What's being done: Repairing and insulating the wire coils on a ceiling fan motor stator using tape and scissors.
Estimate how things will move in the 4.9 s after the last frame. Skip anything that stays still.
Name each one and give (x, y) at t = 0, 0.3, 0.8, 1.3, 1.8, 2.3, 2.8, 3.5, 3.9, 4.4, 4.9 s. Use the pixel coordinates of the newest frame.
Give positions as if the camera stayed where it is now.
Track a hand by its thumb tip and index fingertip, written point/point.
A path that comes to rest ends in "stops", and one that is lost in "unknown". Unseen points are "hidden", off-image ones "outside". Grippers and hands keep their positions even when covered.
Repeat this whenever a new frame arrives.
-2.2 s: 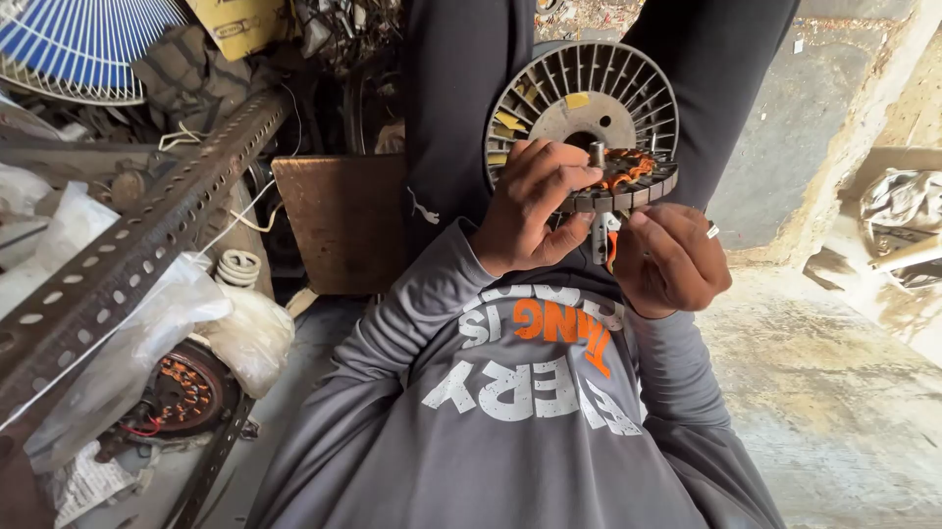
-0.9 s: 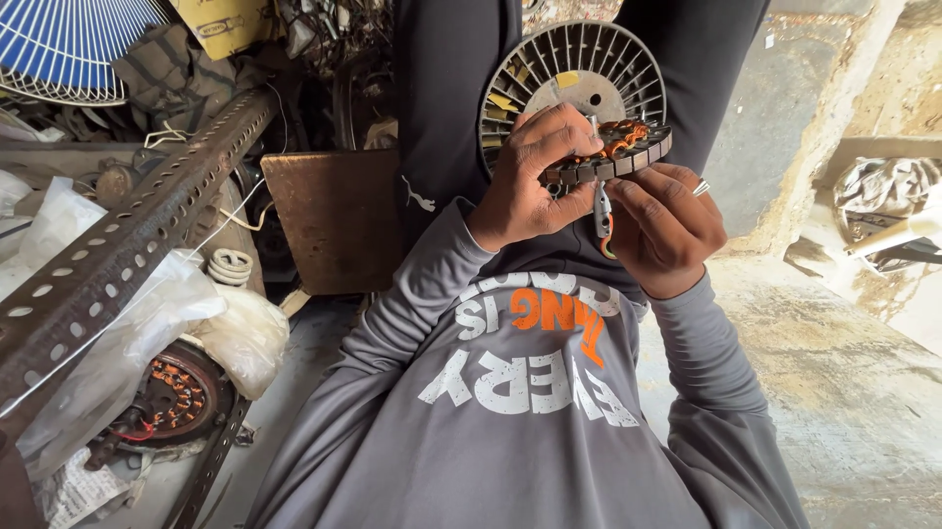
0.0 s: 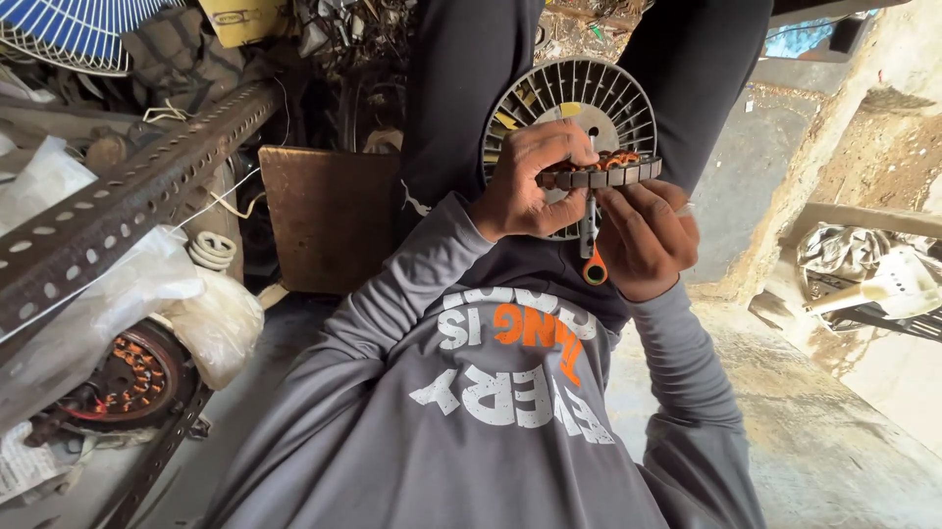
fan motor stator with copper coils and shaft: (598, 173) (591, 176) (589, 179) (591, 174) (608, 177) (605, 195) (609, 206) (603, 189) (602, 191) (611, 203) (611, 203)
left hand: (576, 185)/(584, 161) (588, 192)/(581, 162) (585, 204)/(579, 166) (595, 195)/(586, 166) (586, 199)/(594, 163) (610, 223)/(608, 183) (609, 235)/(610, 196) (604, 215)/(601, 172) (602, 236)/(595, 175) (578, 232)/(558, 141) (632, 343)/(626, 332)
right hand: (603, 186)/(606, 186) (607, 184)/(632, 187) (601, 194)/(622, 210) (604, 185)/(628, 206) (593, 191)/(614, 195) (618, 203)/(634, 211) (671, 226)/(664, 228) outside outside outside (636, 331)/(653, 341)

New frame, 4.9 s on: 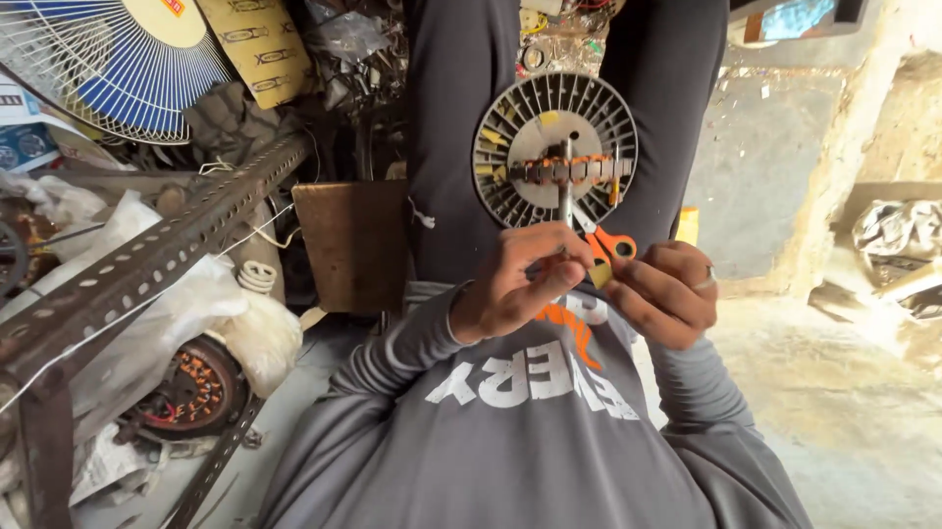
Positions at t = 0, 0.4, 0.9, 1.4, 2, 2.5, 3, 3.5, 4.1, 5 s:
orange-handled scissors: (602, 242) (602, 242) (605, 247) (589, 294) (589, 294) (625, 253) (606, 246) (615, 240) stops
small strip of yellowish insulation paper: hidden hidden (576, 267) (582, 252) (583, 248) (575, 248) (585, 265) (586, 276) (588, 288) hidden
left hand: (581, 270)/(584, 268) (579, 281)/(574, 282) (572, 274)/(570, 269) (578, 257)/(582, 261) (578, 258)/(584, 253) (565, 250)/(576, 246) (574, 268)/(579, 257) (579, 287)/(573, 281) (582, 288)/(581, 281) (560, 283)/(567, 270)
right hand: (599, 272)/(613, 277) (622, 267)/(624, 252) (612, 274)/(619, 243) (573, 339)/(582, 286) (574, 326)/(579, 277) (603, 275)/(620, 240) (604, 269)/(599, 252) (598, 274)/(600, 267) (598, 289)/(595, 278) (583, 291)/(589, 286)

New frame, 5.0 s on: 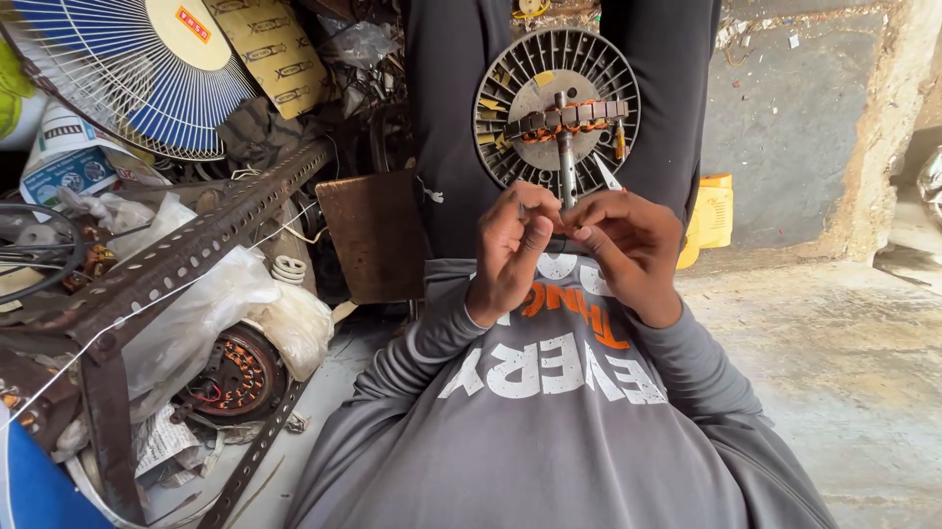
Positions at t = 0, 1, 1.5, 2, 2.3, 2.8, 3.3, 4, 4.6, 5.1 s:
small strip of yellowish insulation paper: hidden (578, 227) (582, 237) (585, 238) (586, 239) (589, 240) hidden hidden (568, 214) (565, 212)
left hand: (548, 220)/(558, 210) (573, 231)/(568, 221) (574, 233)/(570, 232) (581, 247)/(575, 237) (586, 249)/(582, 237) (584, 238)/(581, 238) (595, 237)/(588, 231) (577, 214)/(574, 209) (561, 210)/(559, 202) (558, 209)/(554, 200)
right hand: (577, 231)/(582, 224) (588, 220)/(586, 220) (595, 239)/(590, 230) (591, 252)/(592, 247) (591, 247)/(595, 248) (602, 237)/(597, 233) (597, 233)/(598, 230) (580, 218)/(583, 218) (575, 214)/(586, 201) (568, 217)/(591, 199)

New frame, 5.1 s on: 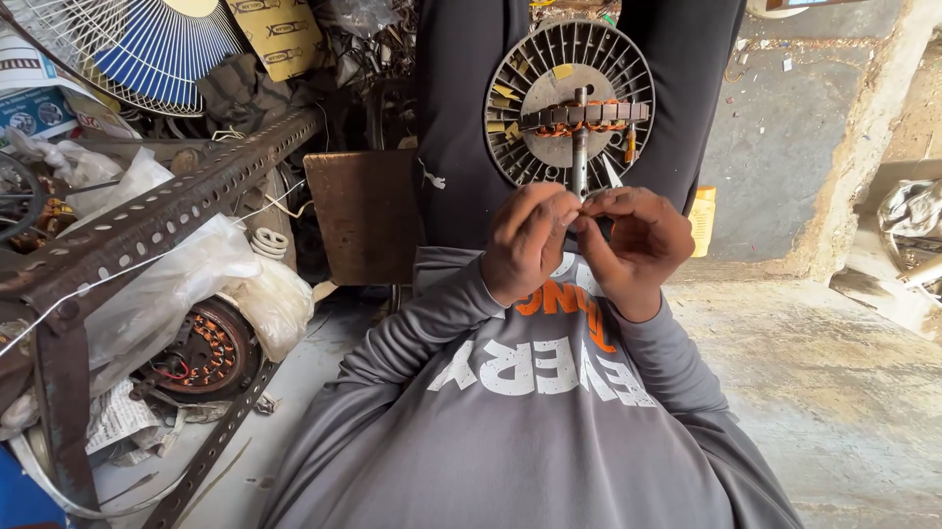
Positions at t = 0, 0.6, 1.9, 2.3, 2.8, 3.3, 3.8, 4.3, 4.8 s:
left hand: (573, 209)/(570, 200) (578, 209)/(576, 203) (582, 215)/(579, 215) (580, 215)/(574, 202) (582, 221)/(577, 210) (576, 213)/(572, 216) (578, 221)/(577, 222) (584, 232)/(582, 226) (588, 252)/(585, 243)
right hand: (582, 219)/(609, 203) (593, 209)/(617, 196) (597, 226)/(593, 213) (589, 212)/(592, 203) (590, 207)/(592, 210) (585, 201)/(588, 215) (600, 220)/(594, 214) (601, 230)/(596, 226) (598, 252)/(597, 246)

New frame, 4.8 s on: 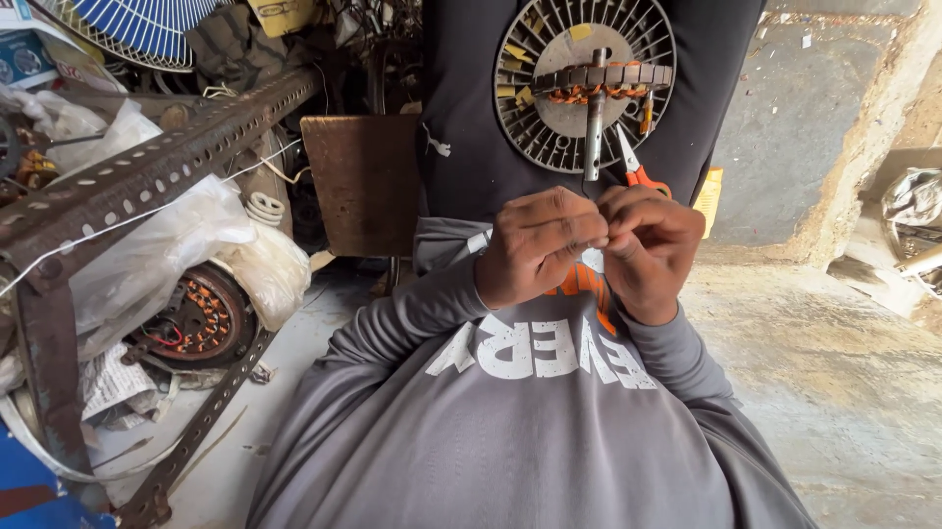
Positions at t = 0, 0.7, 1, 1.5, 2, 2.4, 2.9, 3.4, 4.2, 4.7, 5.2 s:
left hand: (605, 237)/(603, 228) (609, 245)/(602, 240) (602, 226)/(597, 224) (604, 214)/(602, 213) (593, 196)/(593, 185) (591, 192)/(592, 177) (581, 174)/(585, 165) (580, 117)/(583, 73) (589, 117)/(587, 91) stops
right hand: (616, 237)/(614, 231) (614, 240)/(608, 240) (614, 233)/(609, 222) (612, 219)/(608, 216) (601, 200)/(614, 187) (609, 194)/(618, 184) (589, 186)/(605, 169) (616, 113)/(623, 118) (612, 114)/(617, 116) (611, 112)/(610, 111) (610, 115)/(605, 107)

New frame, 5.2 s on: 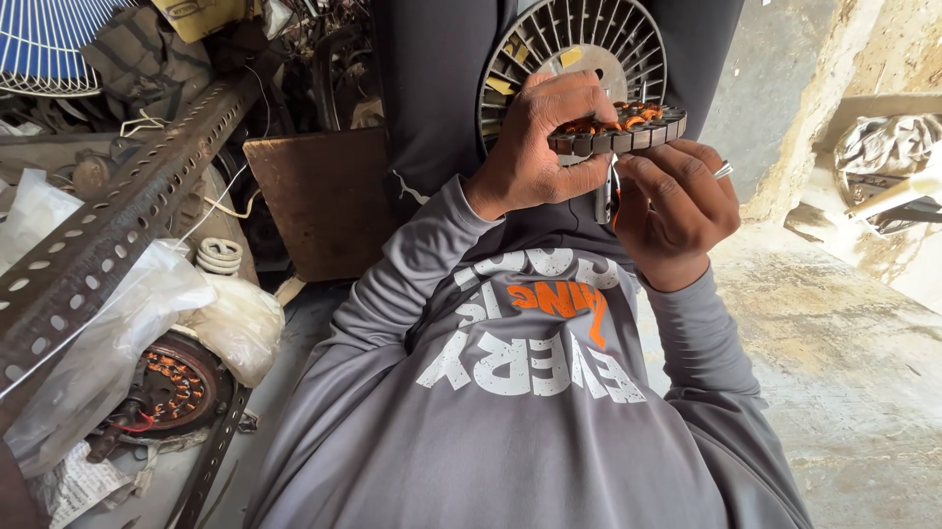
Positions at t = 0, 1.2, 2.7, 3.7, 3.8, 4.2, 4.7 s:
fan motor stator with copper coils and shaft: (615, 132) (612, 121) (628, 109) (640, 164) (640, 170) (650, 163) (652, 152)
left hand: (606, 160)/(601, 136) (624, 173)/(599, 129) (624, 165)/(635, 127) (632, 182)/(621, 148) (636, 192)/(625, 156) (635, 182)/(624, 133) (621, 213)/(609, 137)
right hand: (630, 160)/(627, 157) (629, 166)/(669, 138) (626, 154)/(638, 166) (657, 167)/(679, 182) (661, 165)/(679, 180) outside outside

